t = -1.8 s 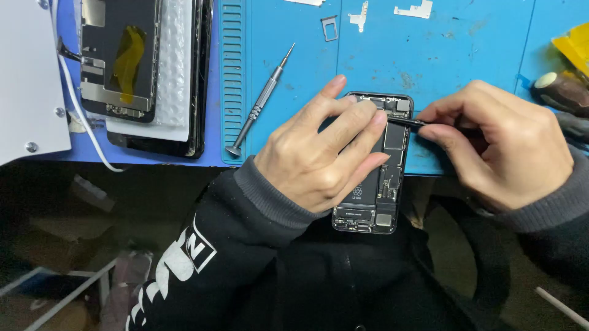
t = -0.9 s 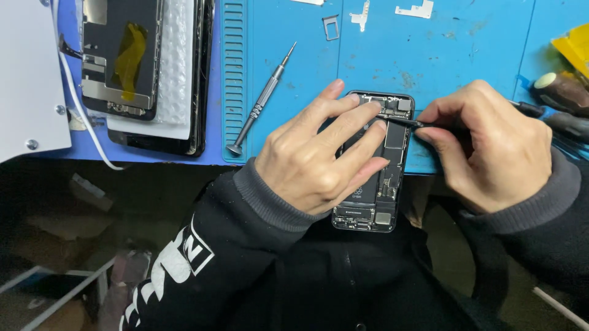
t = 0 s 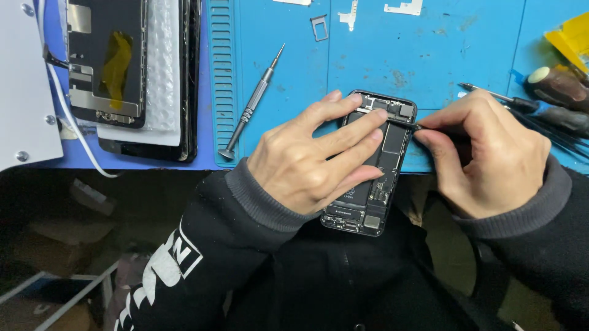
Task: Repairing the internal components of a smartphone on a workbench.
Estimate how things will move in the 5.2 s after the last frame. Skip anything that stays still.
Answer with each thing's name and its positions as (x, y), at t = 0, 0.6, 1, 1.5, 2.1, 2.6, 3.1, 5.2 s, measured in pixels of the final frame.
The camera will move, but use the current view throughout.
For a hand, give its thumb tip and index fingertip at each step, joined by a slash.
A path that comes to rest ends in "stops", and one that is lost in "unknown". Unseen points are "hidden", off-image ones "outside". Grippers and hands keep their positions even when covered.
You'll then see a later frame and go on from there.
opened black smartphone with exposed battery: (370, 164) (368, 167) (369, 163) (374, 159) (377, 241) (387, 216) (416, 122) (360, 80)
black spudger stick: (436, 131) (436, 136) (444, 124) (461, 129) (420, 229) (460, 211) (569, 106) (569, 106)
left hand: (376, 174)/(378, 131) (373, 177)/(369, 135) (375, 173)/(369, 134) (371, 153)/(380, 126) (372, 221)/(374, 213) (382, 203)/(378, 195) (397, 102)/(415, 79) (269, 18)/(386, 6)
right hand: (424, 129)/(437, 123) (424, 129)/(433, 122) (431, 121)/(447, 116) (455, 129)/(471, 119) (416, 234)/(415, 216) (443, 217)/(447, 199) (532, 136)/(542, 122) outside

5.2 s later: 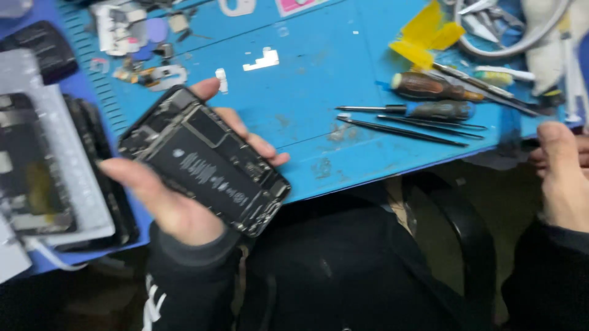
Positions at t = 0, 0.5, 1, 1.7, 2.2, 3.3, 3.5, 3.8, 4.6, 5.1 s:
opened black smartphone with exposed battery: (204, 161) (233, 155) (218, 144) (217, 141) (247, 145) (218, 153) (218, 155) (218, 156) (237, 153) (229, 153)
thin translucent blue plastic pry card: hidden hidden (440, 126) (339, 126) (361, 110) (282, 126) (282, 127) (288, 131) (283, 109) (274, 114)
left hand: (87, 161)/(216, 97) (152, 158)/(250, 88) (143, 161)/(232, 84) (127, 159)/(216, 87) (141, 118)/(234, 82) (144, 169)/(246, 96) (143, 174)/(247, 97) (145, 176)/(245, 93) (147, 144)/(248, 97) (153, 149)/(245, 94)

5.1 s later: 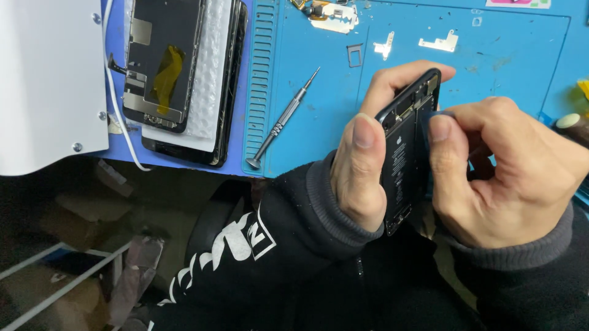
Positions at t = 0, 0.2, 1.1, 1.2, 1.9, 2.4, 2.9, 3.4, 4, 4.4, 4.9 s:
opened black smartphone with exposed battery: (407, 152) (407, 154) (417, 159) (404, 152) (394, 147) (393, 145) (392, 146) (395, 147) (397, 148) stops
thin translucent blue plastic pry card: (444, 121) (441, 125) (449, 127) (499, 130) (495, 145) (508, 142) (448, 128) (441, 111) (428, 119) (423, 122) (428, 122)
left hand: (360, 121)/(427, 88) (366, 129)/(429, 84) (378, 155)/(436, 85) (359, 131)/(433, 84) (314, 84)/(430, 79) (313, 87)/(425, 76) (330, 134)/(408, 78) (343, 143)/(418, 75) (347, 154)/(417, 75) (351, 156)/(418, 74) (351, 157)/(417, 88)
right hand: (443, 121)/(451, 133) (439, 127)/(447, 135) (460, 140)/(462, 139) (505, 142)/(496, 139) (473, 137)/(578, 62) (483, 125)/(523, 101) (430, 120)/(449, 115) (459, 119)/(459, 126) (421, 128)/(443, 127) (419, 134)/(439, 124) (427, 129)/(443, 126)

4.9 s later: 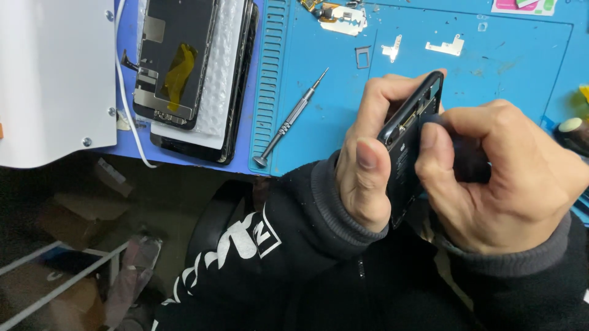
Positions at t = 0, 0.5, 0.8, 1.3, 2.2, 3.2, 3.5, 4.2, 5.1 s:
opened black smartphone with exposed battery: (409, 149) (413, 150) (415, 151) (415, 152) (412, 150) (375, 110) (370, 113) (369, 126) (369, 146)
thin translucent blue plastic pry card: (434, 123) (437, 118) (443, 121) (461, 144) (456, 150) (512, 157) (492, 162) (497, 199) (450, 199)
left hand: (362, 154)/(424, 90) (376, 153)/(425, 97) (378, 152)/(427, 96) (378, 144)/(430, 103) (377, 122)/(430, 100) (273, 58)/(398, 72) (268, 64)/(395, 72) (262, 66)/(394, 92) (250, 168)/(357, 79)
right hand: (433, 131)/(450, 128) (436, 128)/(446, 123) (441, 121)/(448, 123) (442, 122)/(447, 120) (435, 126)/(439, 132) (496, 156)/(496, 156) (477, 161)/(476, 165) (479, 198)/(482, 193) (425, 193)/(441, 186)

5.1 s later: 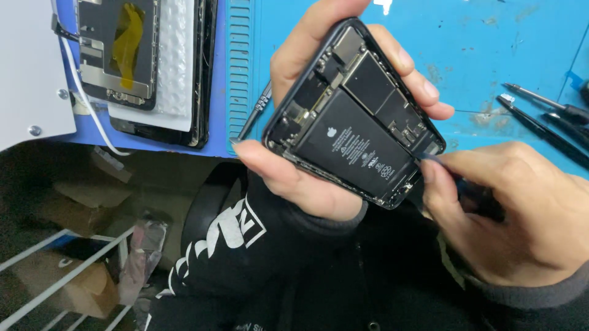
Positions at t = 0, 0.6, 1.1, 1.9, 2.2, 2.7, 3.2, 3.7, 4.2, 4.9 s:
opened black smartphone with exposed battery: (354, 124) (351, 104) (352, 121) (365, 136) (369, 142) (369, 136) (369, 121) (352, 100) (351, 106) (352, 130)
thin translucent blue plastic pry card: (456, 179) (521, 175) (513, 189) (492, 202) (507, 186) (515, 182) (521, 190) (528, 165) (470, 195) (444, 185)
left hand: (217, 159)/(338, 41) (210, 91)/(317, 23) (219, 158)/(335, 43) (266, 217)/(361, 50) (279, 238)/(386, 36) (263, 193)/(384, 53) (224, 131)/(350, 31) (214, 80)/(325, 18) (211, 76)/(344, 24) (198, 166)/(339, 38)
right hand: (427, 172)/(445, 164) (492, 167)/(495, 151) (458, 162)/(451, 141) (418, 172)/(426, 132) (419, 161)/(433, 142) (423, 159)/(441, 147) (433, 161)/(455, 132) (529, 164)/(494, 168) (460, 197)/(473, 190) (422, 191)/(445, 192)

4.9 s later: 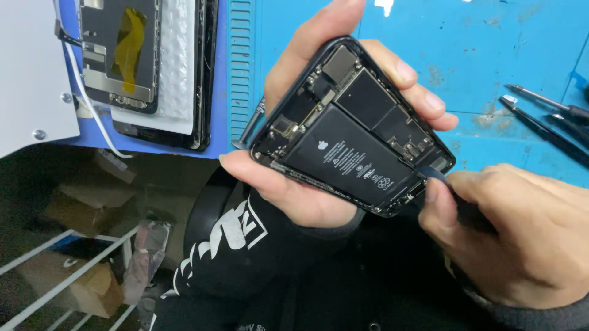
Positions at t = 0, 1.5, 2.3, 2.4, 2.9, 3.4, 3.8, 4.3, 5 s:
opened black smartphone with exposed battery: (352, 134) (380, 103) (383, 112) (389, 116) (394, 107) (401, 108) (400, 110) (395, 116) (403, 115)
thin translucent blue plastic pry card: (446, 188) (426, 152) (424, 153) (424, 154) (428, 145) (439, 142) (429, 136) (434, 142) (431, 131)
left hand: (197, 171)/(339, 41) (266, 69)/(389, 43) (251, 94)/(388, 30) (251, 94)/(394, 30) (279, 68)/(416, 25) (303, 63)/(425, 29) (309, 44)/(427, 26) (301, 53)/(424, 25) (316, 56)/(429, 35)
right hand: (424, 195)/(448, 196) (426, 162)/(449, 167) (429, 162)/(446, 165) (425, 159)/(441, 158) (427, 154)/(447, 150) (440, 148)/(449, 135) (435, 138)/(445, 132) (451, 133)/(450, 126) (431, 135)/(439, 128)

